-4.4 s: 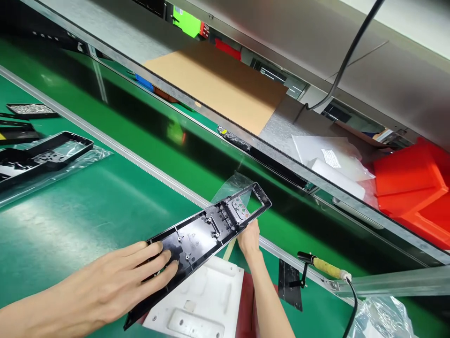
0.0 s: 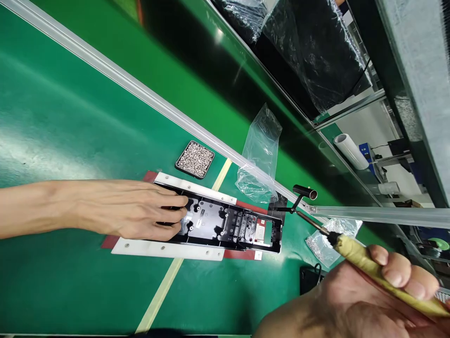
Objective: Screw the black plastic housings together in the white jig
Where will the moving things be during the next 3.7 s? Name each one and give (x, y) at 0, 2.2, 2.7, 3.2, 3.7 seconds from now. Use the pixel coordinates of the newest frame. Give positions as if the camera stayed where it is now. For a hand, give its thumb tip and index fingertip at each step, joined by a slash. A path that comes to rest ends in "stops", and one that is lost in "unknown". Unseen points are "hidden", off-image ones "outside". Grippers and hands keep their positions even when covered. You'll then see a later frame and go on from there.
yellow-handled corded tool: hidden (254, 248) (249, 243) (245, 242) (245, 241)

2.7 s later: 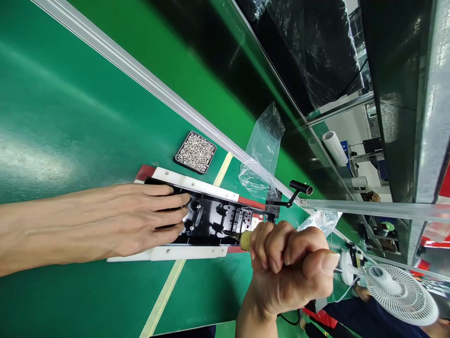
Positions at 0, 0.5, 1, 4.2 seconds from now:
yellow-handled corded tool: (271, 247) (269, 248) (267, 246) (269, 259)
left hand: (156, 233)/(175, 230) (159, 230)/(178, 229) (162, 229)/(175, 228) (151, 222)/(172, 222)
right hand: (324, 227)/(290, 261) (324, 233)/(288, 263) (308, 228)/(286, 263) (307, 248)/(289, 274)

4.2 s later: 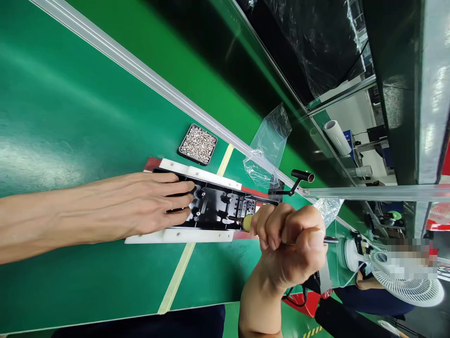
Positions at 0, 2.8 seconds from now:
long black plastic housing: (213, 206) (203, 163)
yellow-handled corded tool: (271, 229) (329, 188)
left hand: (161, 213)/(180, 212) (135, 205)/(173, 195)

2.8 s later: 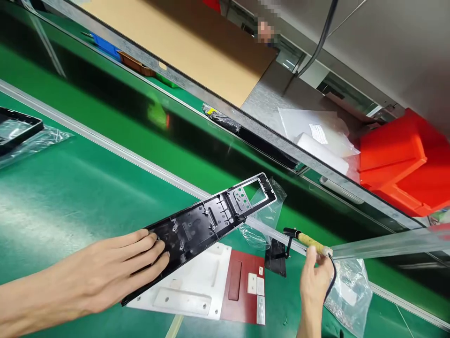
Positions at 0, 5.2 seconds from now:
long black plastic housing: (199, 230) (283, 243)

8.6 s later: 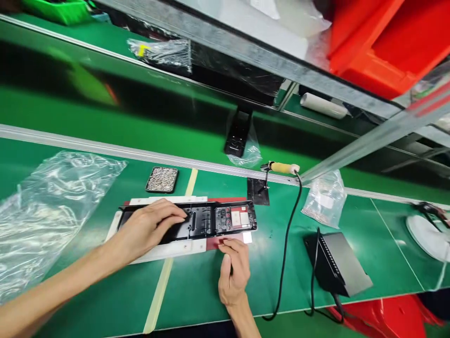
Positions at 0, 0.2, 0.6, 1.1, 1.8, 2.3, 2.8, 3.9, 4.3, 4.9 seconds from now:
yellow-handled corded tool: (281, 168) (281, 168) (281, 168) (281, 168) (281, 168) (282, 164) hidden (148, 220) stops
left hand: (181, 216)/(185, 219) (191, 220)/(193, 224) (190, 226)/(194, 228) (176, 233)/(192, 229) (156, 195)/(162, 190) (170, 185)/(173, 189) (175, 183)/(172, 190) (197, 201)/(200, 209) (209, 209)/(208, 218) (202, 212)/(206, 220)
right hand: (231, 254)/(220, 247) (232, 255)/(221, 248) (233, 254)/(222, 250) (234, 254)/(222, 250) (276, 191)/(290, 184) (297, 163)/(298, 166) unknown

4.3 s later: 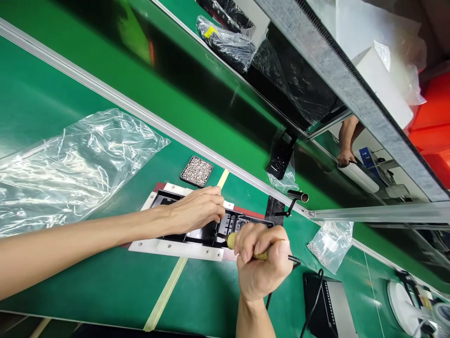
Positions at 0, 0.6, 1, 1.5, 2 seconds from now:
yellow-handled corded tool: (255, 250) (253, 250) (252, 249) (246, 250) (240, 244)
left hand: (222, 213)/(219, 221) (215, 213)/(216, 223) (212, 212)/(220, 221) (210, 207)/(216, 214) (209, 202)/(214, 206)
right hand: (281, 232)/(259, 259) (280, 230)/(258, 259) (281, 228)/(260, 257) (272, 225)/(252, 256) (275, 216)/(253, 248)

